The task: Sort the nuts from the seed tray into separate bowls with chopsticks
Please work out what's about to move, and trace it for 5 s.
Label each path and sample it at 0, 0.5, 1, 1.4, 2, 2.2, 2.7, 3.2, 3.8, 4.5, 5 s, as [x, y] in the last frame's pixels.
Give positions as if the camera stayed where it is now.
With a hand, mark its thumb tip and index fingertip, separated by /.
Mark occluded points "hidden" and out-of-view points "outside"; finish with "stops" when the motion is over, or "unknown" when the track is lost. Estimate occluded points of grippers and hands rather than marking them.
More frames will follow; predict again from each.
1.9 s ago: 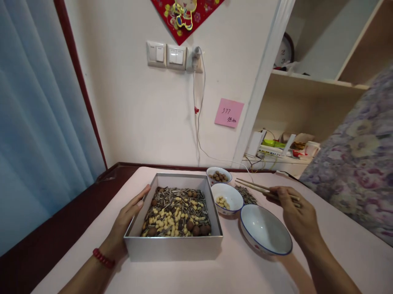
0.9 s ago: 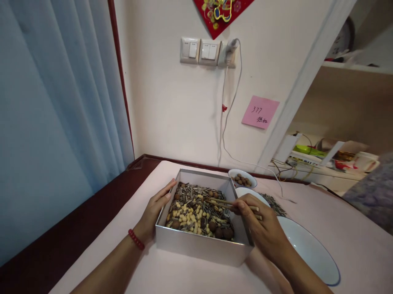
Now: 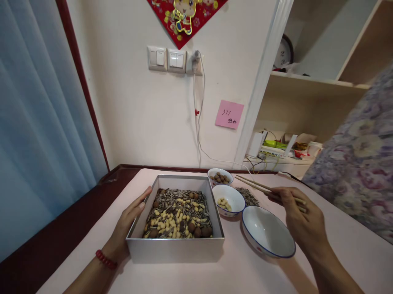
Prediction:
pair of wooden chopsticks: [269, 191] [213, 202] [203, 202] [240, 200] [248, 196] [213, 211] [204, 213] [278, 192] [216, 204] [186, 206] [272, 189]
right hand: [282, 188]/[273, 189] [220, 198]/[216, 205] [209, 197]/[209, 207] [256, 199]/[246, 199] [265, 197]/[255, 198] [224, 209]/[217, 213] [214, 210]/[208, 218] [301, 193]/[288, 192] [229, 201]/[222, 203] [195, 200]/[193, 207] [296, 186]/[285, 188]

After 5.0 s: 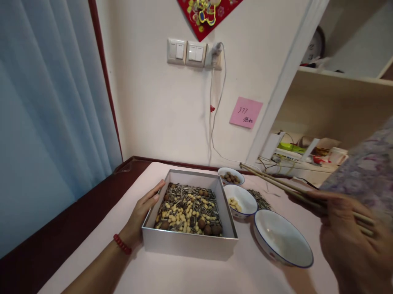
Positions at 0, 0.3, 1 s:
pair of wooden chopsticks: [296, 194] [287, 198] [205, 204]
right hand: [328, 194]/[311, 195] [304, 196]/[293, 196] [213, 202]/[207, 205]

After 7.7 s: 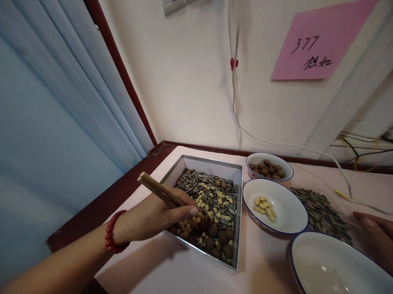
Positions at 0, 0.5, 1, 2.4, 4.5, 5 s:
pair of wooden chopsticks: [171, 198] [156, 197] [198, 134] [201, 158] [203, 161] [202, 162]
round brown nut: [203, 225] [200, 229] [262, 185] hidden hidden hidden
left hand: [200, 211]/[199, 215] [191, 210]/[189, 214] [248, 139]/[237, 150] [217, 166]/[214, 170] [220, 168]/[217, 173] [218, 168]/[214, 174]

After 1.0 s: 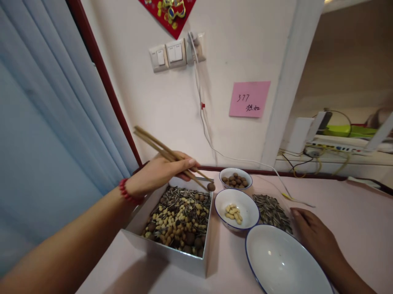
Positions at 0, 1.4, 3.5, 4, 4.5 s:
pair of wooden chopsticks: [173, 158] [182, 175] stops
left hand: [201, 160]/[199, 166] [195, 181]/[193, 184] stops

